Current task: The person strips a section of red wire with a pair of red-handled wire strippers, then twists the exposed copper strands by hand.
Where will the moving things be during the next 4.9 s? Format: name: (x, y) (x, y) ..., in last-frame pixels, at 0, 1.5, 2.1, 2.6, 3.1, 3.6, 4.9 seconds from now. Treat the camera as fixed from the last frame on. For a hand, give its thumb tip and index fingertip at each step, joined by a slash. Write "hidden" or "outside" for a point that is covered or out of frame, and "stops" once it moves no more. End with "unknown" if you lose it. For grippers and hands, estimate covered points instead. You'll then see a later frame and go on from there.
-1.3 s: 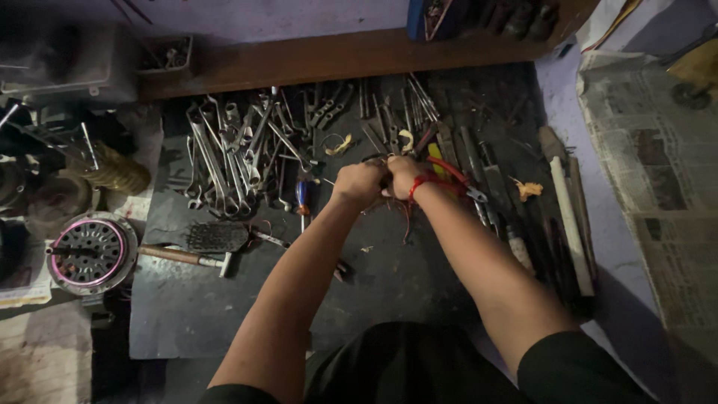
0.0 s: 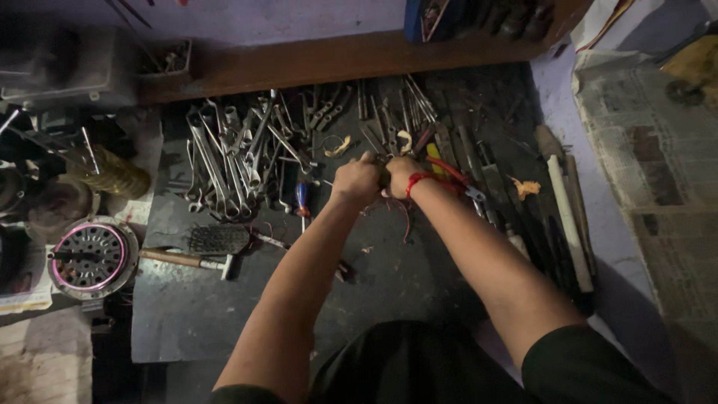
left hand: (379, 190)/(381, 182) (371, 183)/(378, 157) (377, 193)/(384, 154) (375, 187)/(372, 184) stops
right hand: (384, 195)/(389, 181) (371, 197)/(380, 193) (374, 203)/(382, 193) (388, 179)/(383, 173) (384, 182)/(382, 176) stops

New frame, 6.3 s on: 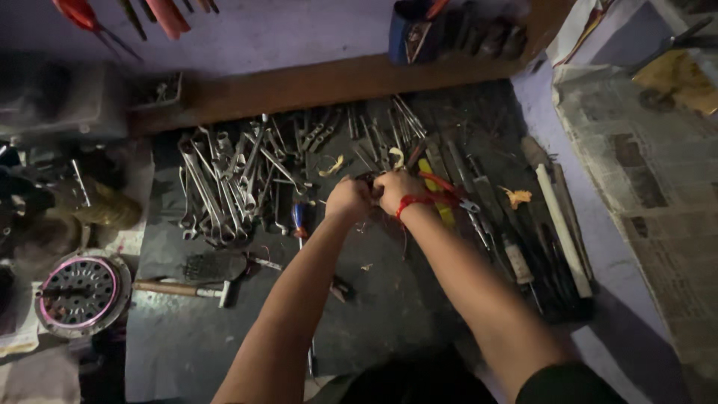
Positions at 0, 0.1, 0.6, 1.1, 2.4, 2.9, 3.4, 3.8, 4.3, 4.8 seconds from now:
left hand: (371, 200)/(367, 198) (376, 206)/(367, 201) (369, 205)/(365, 203) (376, 213)/(367, 206) (376, 218)/(368, 207) (382, 213)/(378, 204) (378, 219)/(375, 202) (375, 208)/(377, 192) stops
right hand: (380, 201)/(375, 195) (381, 199)/(375, 194) (380, 205)/(373, 195) (378, 202)/(373, 197) (377, 220)/(375, 213) (381, 201)/(381, 208) (376, 194)/(377, 202) (375, 194)/(377, 201) (376, 197)/(376, 205) (373, 198)/(384, 206)

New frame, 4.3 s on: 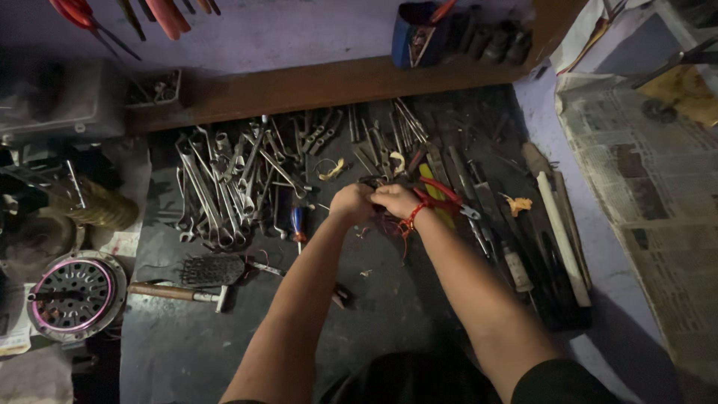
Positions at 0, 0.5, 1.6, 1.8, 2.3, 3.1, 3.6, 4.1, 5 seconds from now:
left hand: (373, 210)/(374, 198) (373, 209)/(373, 198) (376, 210)/(373, 201) (378, 217)/(373, 204) (376, 214)/(374, 202) (312, 195)/(317, 203) (383, 190)/(375, 185) (365, 209)/(372, 202) (378, 217)/(372, 205)
right hand: (373, 198)/(373, 205) (370, 199)/(381, 206) (374, 198)/(370, 202) (374, 201)/(374, 206) (372, 201)/(373, 205) (419, 171)/(424, 177) (376, 210)/(381, 202) (379, 198)/(381, 197) (386, 219)/(378, 201)

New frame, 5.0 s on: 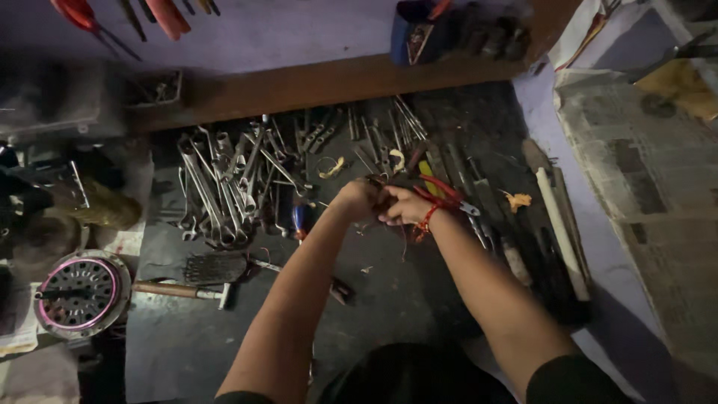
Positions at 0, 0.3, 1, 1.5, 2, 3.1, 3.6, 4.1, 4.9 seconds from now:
left hand: (378, 214)/(372, 202) (377, 215)/(373, 205) (369, 217)/(370, 209) (365, 212)/(365, 212) (364, 216)/(362, 214) (361, 209)/(367, 205) (368, 204)/(368, 203) (364, 212)/(372, 206) (380, 214)/(379, 196)
right hand: (386, 216)/(377, 199) (382, 210)/(384, 197) (378, 219)/(383, 207) (380, 212)/(390, 202) (371, 217)/(388, 207) (379, 198)/(381, 195) (376, 203)/(377, 195) (375, 211)/(379, 194) (375, 209)/(370, 202)

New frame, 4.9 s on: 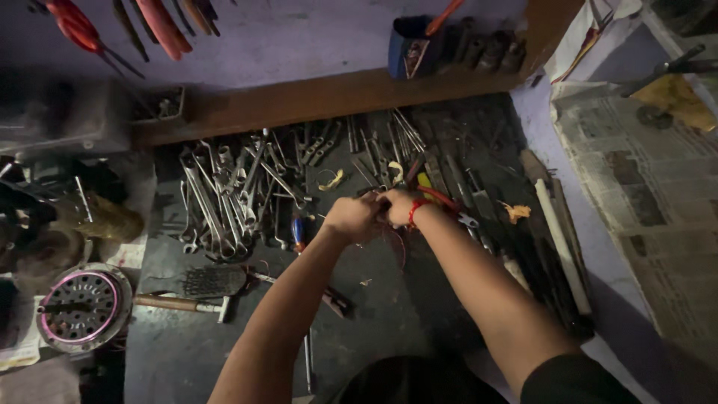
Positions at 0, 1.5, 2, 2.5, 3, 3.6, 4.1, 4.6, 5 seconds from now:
left hand: (380, 224)/(379, 207) (378, 223)/(375, 215) (368, 218)/(365, 208) (376, 219)/(371, 204) (385, 213)/(373, 192) (380, 215)/(368, 198) (371, 212)/(366, 207) (373, 218)/(376, 208) (373, 218)/(369, 209)
right hand: (376, 219)/(371, 212) (383, 223)/(379, 209) (381, 220)/(383, 213) (382, 207)/(380, 197) (383, 207)/(381, 192) (380, 202)/(375, 197) (379, 209)/(375, 203) (386, 217)/(385, 197) (384, 219)/(379, 201)

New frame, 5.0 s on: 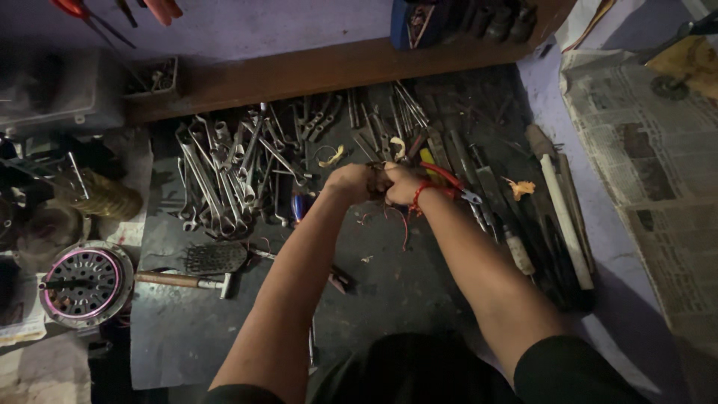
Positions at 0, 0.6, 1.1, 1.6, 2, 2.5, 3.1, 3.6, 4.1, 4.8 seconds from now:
left hand: (375, 198)/(371, 189) (368, 198)/(371, 189) (367, 198)/(370, 187) (368, 198)/(373, 189) (366, 195)/(370, 186) (365, 196)/(374, 187) (359, 197)/(370, 190) (369, 186)/(378, 169) (372, 188)/(377, 168) (377, 206)/(375, 154)
right hand: (386, 200)/(381, 181) (386, 195)/(387, 191) (376, 195)/(379, 188) (375, 196)/(373, 190) (372, 194)/(370, 187) (380, 203)/(376, 192) (390, 194)/(391, 187) (382, 188)/(382, 181) (385, 184)/(385, 179) (385, 190)/(378, 184)

